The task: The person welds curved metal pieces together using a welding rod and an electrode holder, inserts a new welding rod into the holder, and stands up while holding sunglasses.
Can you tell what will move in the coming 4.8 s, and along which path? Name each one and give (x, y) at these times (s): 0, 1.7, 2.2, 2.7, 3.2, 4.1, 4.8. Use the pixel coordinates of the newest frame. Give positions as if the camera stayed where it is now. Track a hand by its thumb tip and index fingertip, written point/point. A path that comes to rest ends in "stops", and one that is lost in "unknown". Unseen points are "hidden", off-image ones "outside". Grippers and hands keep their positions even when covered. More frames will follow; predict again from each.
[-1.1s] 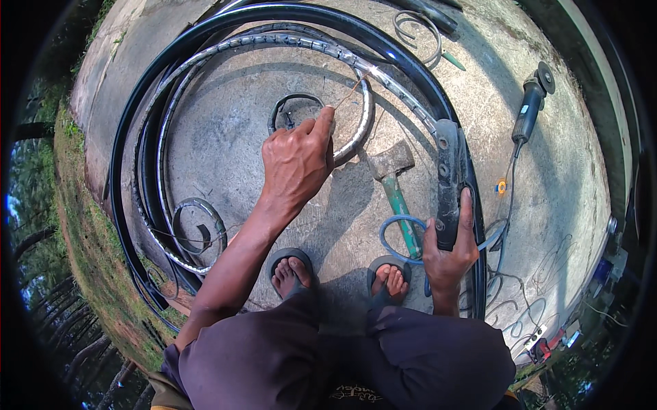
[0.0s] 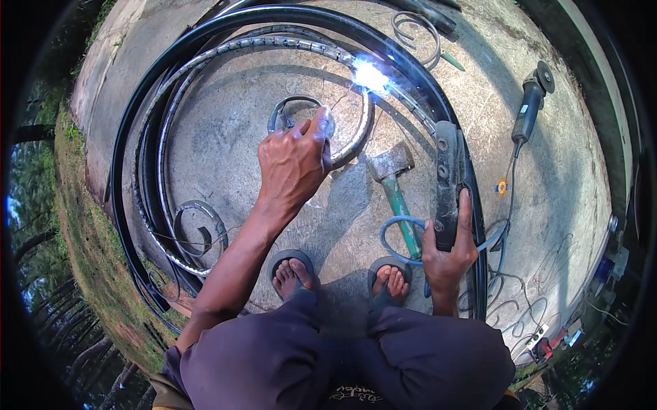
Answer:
black electrode holder: (447, 184) hidden (530, 213) (518, 220) (538, 218) (551, 234) hidden
left hand: (319, 135)/(328, 109) (129, 205)/(128, 192) (129, 300)/(127, 292) (143, 297)/(140, 291) (154, 329)/(147, 323) (452, 45)/(482, 39) outside

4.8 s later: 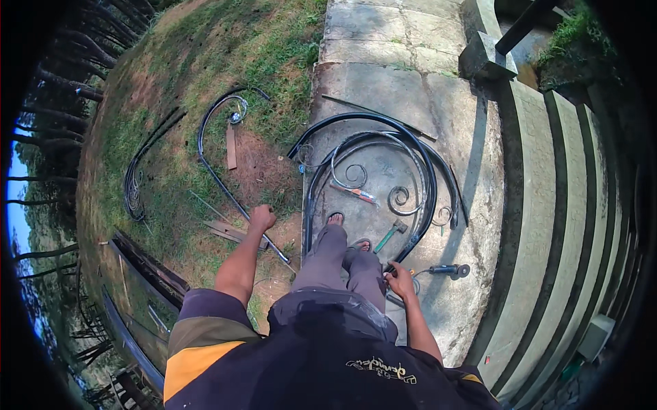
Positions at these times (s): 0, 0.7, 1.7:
dark sunglasses: (389, 270) (380, 254) hidden
left hand: (269, 214)/(271, 210) (284, 261)/(286, 255) unknown
right hand: (387, 277)/(391, 264) (376, 251)/(381, 239) unknown

